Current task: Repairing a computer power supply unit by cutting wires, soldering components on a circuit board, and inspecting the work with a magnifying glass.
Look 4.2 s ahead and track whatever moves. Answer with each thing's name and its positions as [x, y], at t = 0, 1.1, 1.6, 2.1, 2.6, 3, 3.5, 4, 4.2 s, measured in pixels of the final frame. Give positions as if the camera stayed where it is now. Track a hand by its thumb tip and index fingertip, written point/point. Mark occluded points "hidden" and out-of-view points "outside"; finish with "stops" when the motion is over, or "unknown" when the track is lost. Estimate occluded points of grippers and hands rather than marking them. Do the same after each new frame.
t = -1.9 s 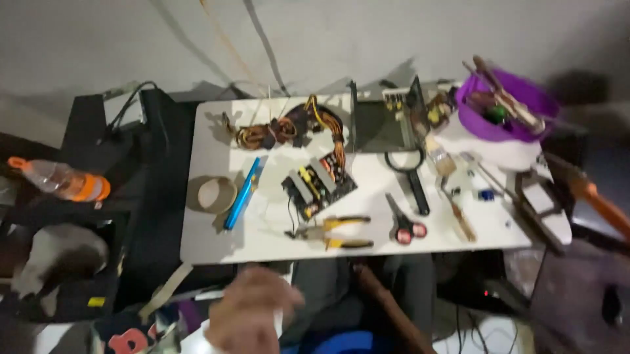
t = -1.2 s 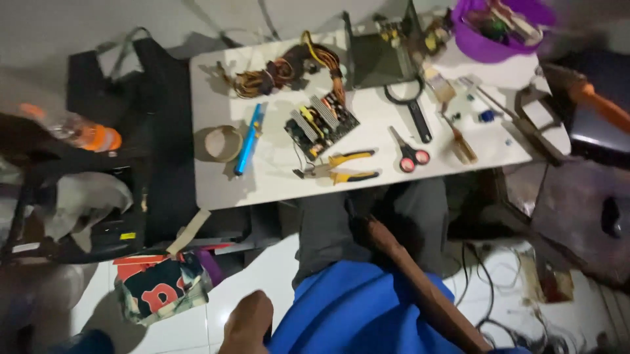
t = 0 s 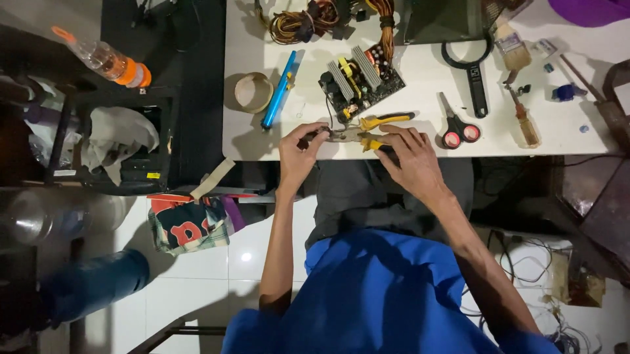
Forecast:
orange soldering iron: outside outside outside outside outside outside outside [582, 164] [560, 175]
small black wired connector: [327, 132] [340, 128] stops
left hand: [327, 131]/[327, 122] [333, 127]/[336, 120] [336, 127]/[337, 121] [331, 128]/[330, 115] [303, 124]/[300, 115] [296, 118]/[296, 114] [308, 129]/[308, 123] [328, 131]/[326, 126] [330, 132]/[327, 128]
right hand: [377, 150]/[379, 140] [371, 147]/[379, 138] [365, 145]/[376, 138] [365, 147]/[376, 137] [391, 152]/[408, 125] outside [623, 97]/[629, 91] [544, 149]/[547, 130] [515, 183]/[520, 156]

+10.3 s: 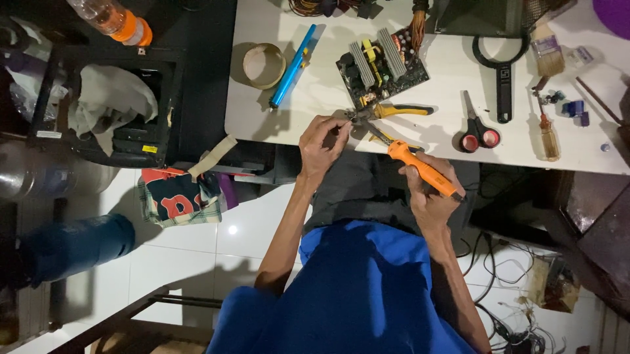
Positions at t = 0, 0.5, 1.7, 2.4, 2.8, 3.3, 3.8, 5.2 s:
left hand: [350, 123]/[346, 119] [349, 123]/[346, 117] [351, 125]/[347, 120] [352, 124]/[348, 120] [347, 124]/[345, 120] [316, 108]/[318, 106] [344, 116]/[345, 103] [346, 119]/[352, 105]
right hand: [412, 164]/[421, 155] [412, 164]/[421, 155] [412, 164]/[421, 155] [412, 164]/[421, 155] [411, 164]/[421, 154] [420, 164]/[430, 155] [416, 163]/[425, 155] [427, 167]/[435, 160]

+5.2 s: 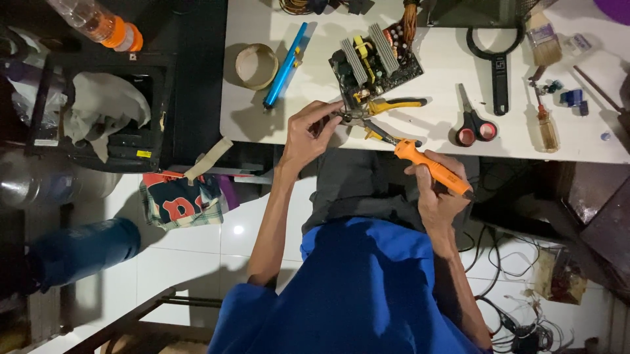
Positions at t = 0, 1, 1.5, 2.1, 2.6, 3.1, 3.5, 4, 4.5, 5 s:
orange soldering iron: [411, 153] [396, 154] [393, 153] stops
right hand: [421, 164]/[429, 156] [404, 163]/[411, 153] [400, 161]/[407, 151] [402, 163]/[409, 152] [400, 163]/[408, 152] stops

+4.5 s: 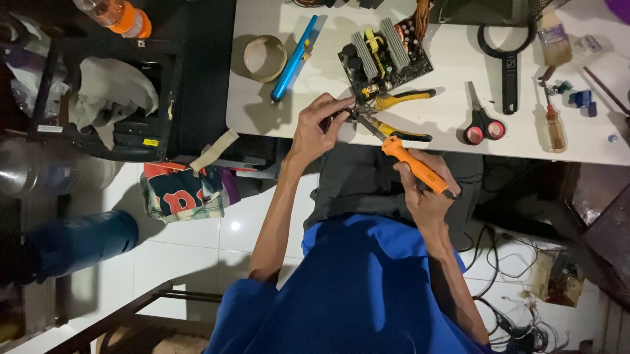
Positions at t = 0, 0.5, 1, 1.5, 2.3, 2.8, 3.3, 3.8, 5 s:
orange soldering iron: [399, 150] [398, 150] [400, 152] [399, 150] [400, 151] [421, 150] [428, 150] [425, 152] [396, 155]
right hand: [404, 160]/[413, 150] [404, 159]/[413, 150] [405, 160]/[415, 151] [403, 158]/[411, 149] [405, 158]/[414, 149] [430, 160]/[436, 153] [440, 162]/[444, 151] [436, 162]/[442, 153] [396, 161]/[410, 158]

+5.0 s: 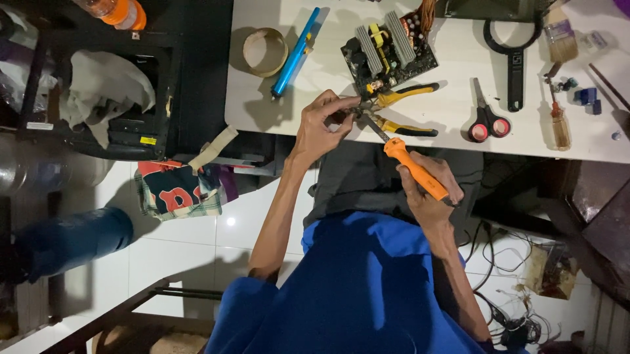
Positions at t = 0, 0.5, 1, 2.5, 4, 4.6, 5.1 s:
orange soldering iron: [401, 153] [401, 154] [400, 153] [402, 154] [399, 155] [410, 158] [486, 168]
right hand: [401, 160]/[415, 157] [401, 160]/[415, 156] [399, 157]/[415, 155] [394, 159]/[414, 159] [399, 162]/[413, 161] [413, 169]/[427, 160] [502, 185]/[506, 173]

